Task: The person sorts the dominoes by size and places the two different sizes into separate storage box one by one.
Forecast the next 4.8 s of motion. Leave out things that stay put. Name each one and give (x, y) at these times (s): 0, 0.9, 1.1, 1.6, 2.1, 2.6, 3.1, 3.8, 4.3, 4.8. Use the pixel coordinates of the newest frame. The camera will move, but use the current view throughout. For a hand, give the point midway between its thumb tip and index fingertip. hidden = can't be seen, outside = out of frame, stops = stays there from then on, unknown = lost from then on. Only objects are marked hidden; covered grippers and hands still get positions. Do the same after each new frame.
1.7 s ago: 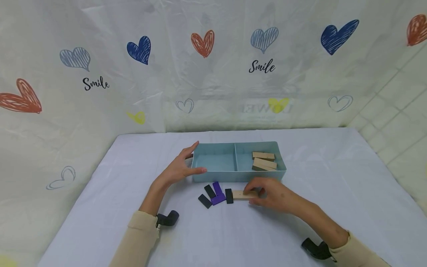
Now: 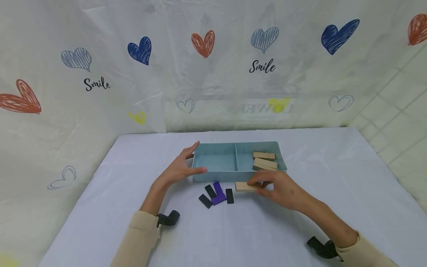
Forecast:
light wooden block: (248, 187) (255, 167) (257, 162) (261, 160) stops
right hand: (258, 190) (264, 171) (266, 166) (270, 164) (271, 159) (266, 163) (257, 173) (247, 184) (241, 189) (240, 193)

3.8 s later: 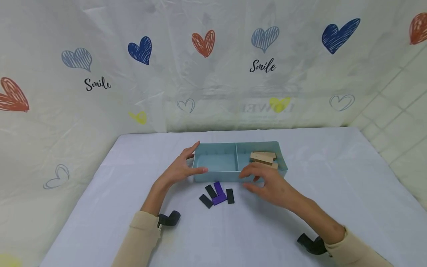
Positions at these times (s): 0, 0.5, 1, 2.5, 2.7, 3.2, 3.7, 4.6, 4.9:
black domino: (230, 196) (230, 196) (230, 196) (231, 199) (230, 198) (229, 189) (229, 178) (230, 162) (231, 157)
right hand: (248, 184) (242, 189) (240, 193) (234, 202) (233, 201) (232, 190) (232, 180) (234, 163) (235, 158)

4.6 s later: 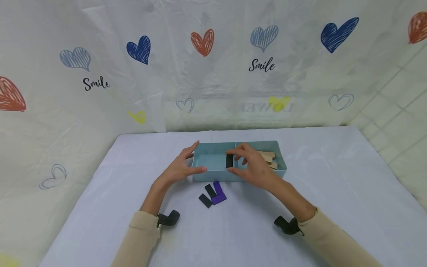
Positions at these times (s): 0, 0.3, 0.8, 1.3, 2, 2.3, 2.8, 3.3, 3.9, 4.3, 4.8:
black domino: (230, 161) (230, 156) (230, 152) (230, 164) stops
right hand: (233, 162) (234, 158) (234, 154) (234, 152) (236, 161) (234, 167) (231, 178) (229, 187) (226, 195) (225, 200) (224, 202)

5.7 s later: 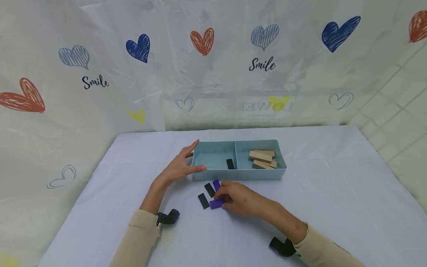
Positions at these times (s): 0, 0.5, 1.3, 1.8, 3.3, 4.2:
purple domino: (217, 203) (216, 197) (219, 177) (225, 159) (220, 165) (220, 165)
right hand: (224, 205) (225, 199) (227, 179) (232, 162) (232, 154) (228, 167)

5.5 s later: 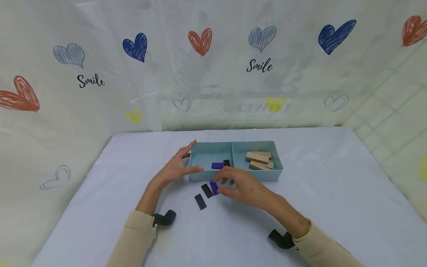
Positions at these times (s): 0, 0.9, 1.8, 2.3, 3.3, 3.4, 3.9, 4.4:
purple domino: (214, 188) (215, 190) (217, 196) (217, 199) (214, 187) (214, 184) (215, 177) (218, 168)
right hand: (222, 189) (218, 198) (220, 202) (221, 204) (217, 190) (217, 189) (218, 181) (221, 171)

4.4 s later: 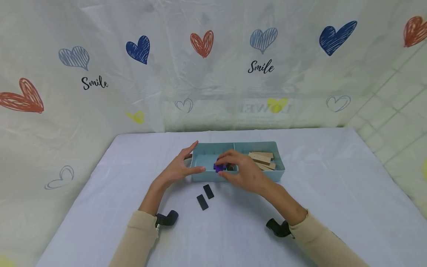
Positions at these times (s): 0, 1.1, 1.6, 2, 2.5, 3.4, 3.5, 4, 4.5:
right hand: (223, 171) (225, 159) (224, 166) (222, 175) (220, 183) (215, 193) (214, 194) (214, 199) (212, 203)

